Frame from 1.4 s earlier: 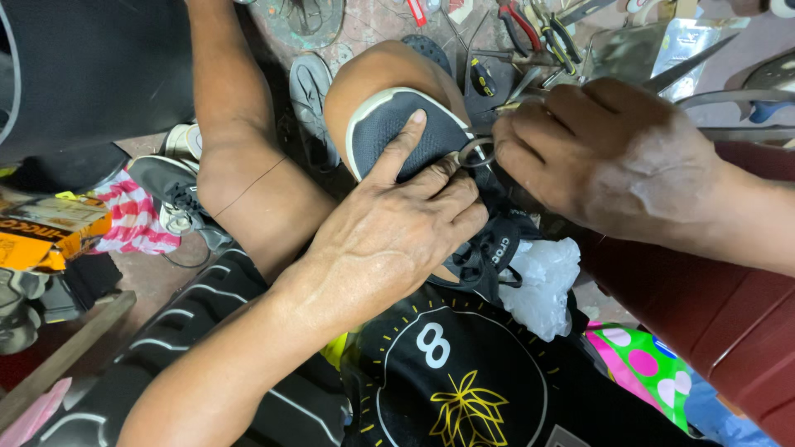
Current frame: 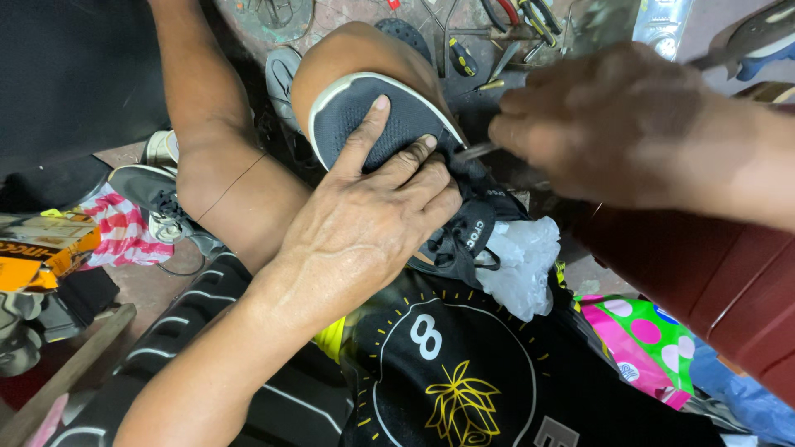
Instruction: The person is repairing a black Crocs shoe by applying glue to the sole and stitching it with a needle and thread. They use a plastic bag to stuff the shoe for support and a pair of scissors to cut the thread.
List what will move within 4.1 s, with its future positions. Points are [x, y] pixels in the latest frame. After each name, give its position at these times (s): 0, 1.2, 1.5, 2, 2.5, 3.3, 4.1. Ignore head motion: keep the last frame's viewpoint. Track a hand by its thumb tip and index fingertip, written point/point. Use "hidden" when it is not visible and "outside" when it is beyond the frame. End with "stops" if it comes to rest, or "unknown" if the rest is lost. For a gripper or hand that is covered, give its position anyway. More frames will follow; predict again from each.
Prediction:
black Crocs shoe stuffed with a plastic bag: [420, 174] [426, 195] [423, 199] [427, 197] [412, 203] [412, 203] [436, 251]
metal scissors: [590, 112] [568, 136] [560, 138] [552, 155] [550, 140] [566, 133] [561, 138]
left hand: [419, 220]/[448, 195] [427, 169]/[421, 159] [444, 181]/[422, 160] [440, 168]/[430, 160] [355, 193]/[343, 181] [315, 222]/[319, 189] [443, 318]/[451, 221]
right hand: [530, 147]/[500, 120] [536, 157]/[533, 118] [528, 160]/[531, 134] [503, 159]/[500, 138] [517, 156]/[529, 124] [527, 146]/[545, 128] [526, 150]/[544, 137]

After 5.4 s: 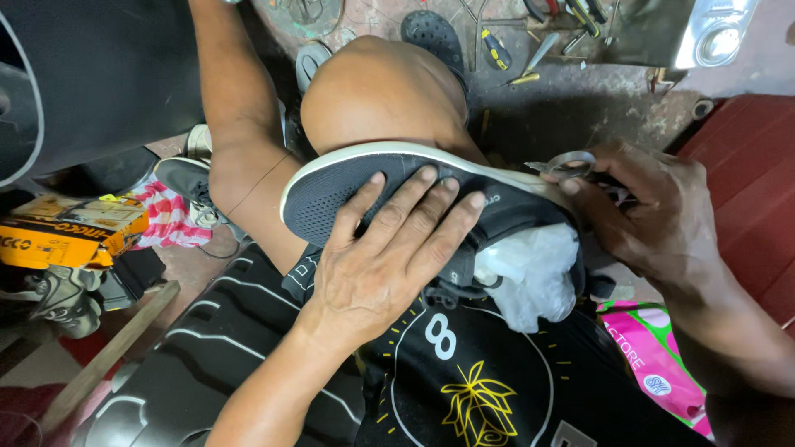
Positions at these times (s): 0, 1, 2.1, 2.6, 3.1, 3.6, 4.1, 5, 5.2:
metal scissors: [602, 180] [585, 136] [606, 157] [620, 150] [612, 152] [588, 132] [583, 138] [591, 145] [605, 157]
left hand: [435, 243]/[471, 195] [444, 246]/[471, 207] [444, 247]/[471, 213] [444, 247]/[473, 212] stops
right hand: [564, 179]/[568, 165] [536, 161]/[494, 127] [558, 181]/[567, 170] [560, 199]/[558, 161] [593, 186]/[550, 147] [549, 182]/[500, 131] [544, 181]/[495, 127] [544, 184]/[505, 135] [567, 197]/[531, 143]

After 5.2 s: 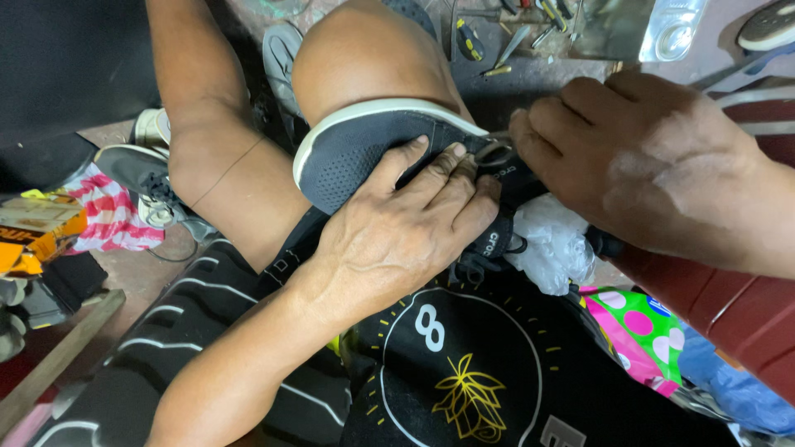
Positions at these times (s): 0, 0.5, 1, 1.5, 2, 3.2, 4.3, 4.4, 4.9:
black Crocs shoe stuffed with a plastic bag: [435, 184] [434, 182] [437, 185] [439, 189] [451, 200] [470, 195] [444, 191] [443, 190] [434, 190]
metal scissors: [606, 122] [614, 129] [613, 105] [599, 109] [576, 124] [556, 98] [575, 95] [576, 96] [599, 100]
left hand: [459, 215]/[485, 184] [455, 213]/[483, 181] [456, 211]/[483, 178] [456, 216]/[483, 180] [485, 180]/[446, 126] [344, 144]/[343, 138] [433, 223]/[461, 173] [430, 217]/[455, 182] [431, 218]/[448, 200]
right hand: [569, 163]/[536, 111] [565, 175]/[563, 142] [587, 147]/[582, 129] [594, 121]/[576, 99] [549, 147]/[554, 102] [522, 111]/[546, 87] [536, 96]/[549, 71] [544, 103]/[555, 77] [548, 140]/[531, 121]

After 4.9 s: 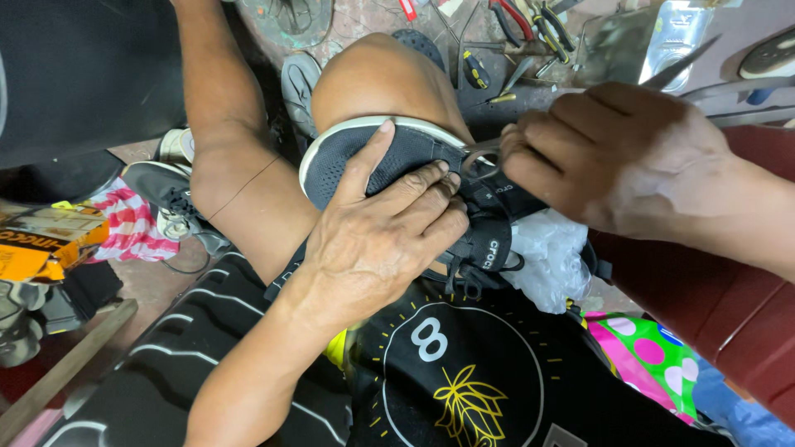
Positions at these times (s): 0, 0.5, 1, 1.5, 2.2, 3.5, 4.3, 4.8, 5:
metal scissors: [596, 124] [587, 133] [590, 145] [597, 154] [597, 156] [584, 120] [562, 133] [567, 138] [585, 146]
right hand: [549, 161]/[533, 142] [544, 148]/[534, 134] [540, 168]/[525, 139] [553, 180]/[535, 149] [544, 181]/[529, 152] [560, 130]/[558, 102] [507, 164]/[478, 121] [500, 165]/[473, 121] [519, 172]/[493, 131]

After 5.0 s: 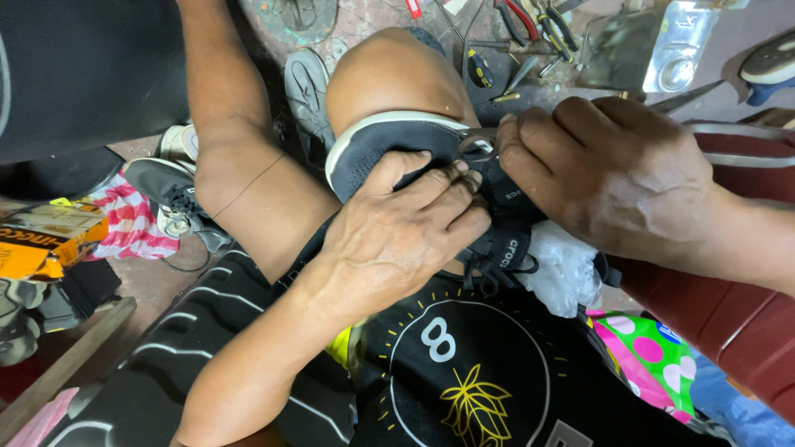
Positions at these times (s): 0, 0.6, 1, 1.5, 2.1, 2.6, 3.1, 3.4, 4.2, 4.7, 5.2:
black Crocs shoe stuffed with a plastic bag: [457, 199] [458, 191] [463, 196] [461, 200] [453, 200] [460, 194] [464, 186] [445, 198] [423, 217] [320, 205] [363, 91]
metal scissors: [606, 139] [625, 161] [615, 144] [616, 125] [579, 131] [595, 133] [633, 141] [584, 58] [492, 88] [504, 84] [504, 84]
left hand: [456, 228]/[471, 215] [456, 224]/[470, 202] [454, 229]/[474, 203] [454, 228]/[476, 206] [460, 237]/[478, 210] [456, 225]/[476, 207] [449, 224]/[471, 199] [426, 234]/[445, 212] [347, 180]/[307, 162] [209, 131]/[196, 135] [378, 71]/[370, 62]
right hand: [539, 166]/[514, 124] [582, 184]/[561, 154] [592, 157]/[582, 130] [552, 145]/[537, 120] [512, 142]/[489, 110] [527, 159]/[504, 111] [587, 168]/[570, 144] [577, 79]/[571, 86] [484, 63]/[477, 59] [524, 53]/[523, 55] [449, 59]/[447, 50]

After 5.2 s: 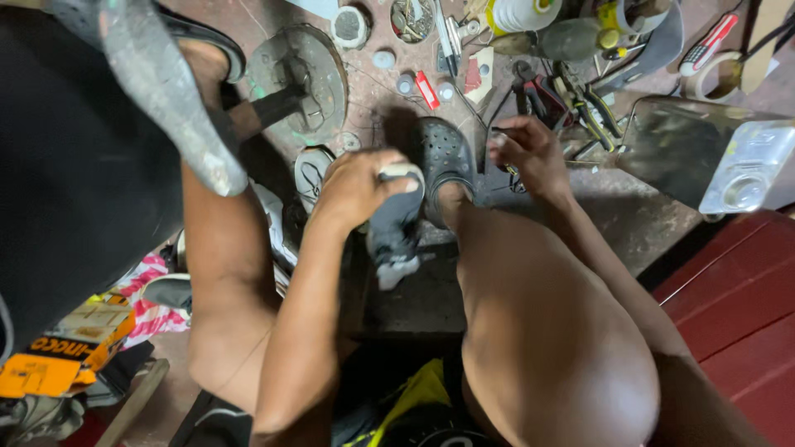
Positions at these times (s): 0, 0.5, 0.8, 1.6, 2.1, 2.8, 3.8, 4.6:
black Crocs shoe stuffed with a plastic bag: [395, 221] [417, 168] [403, 166] stops
small translucent glue bottle: [445, 89] [445, 89] [445, 89] [469, 119] [472, 128] [480, 124] [476, 132] [471, 100]
left hand: [413, 188]/[405, 166] [418, 132]/[397, 99] [455, 116]/[445, 83] [487, 137]/[470, 122] [487, 148]/[470, 132] [483, 148]/[467, 132] [482, 147]/[466, 146] [471, 117]/[457, 100]
right hand: [502, 141]/[501, 130] [488, 116]/[487, 107] [491, 111]/[490, 107] [493, 110]/[488, 105] [489, 123]/[480, 120] [490, 127]/[479, 124] [486, 140]/[478, 137] [510, 128]/[504, 121]

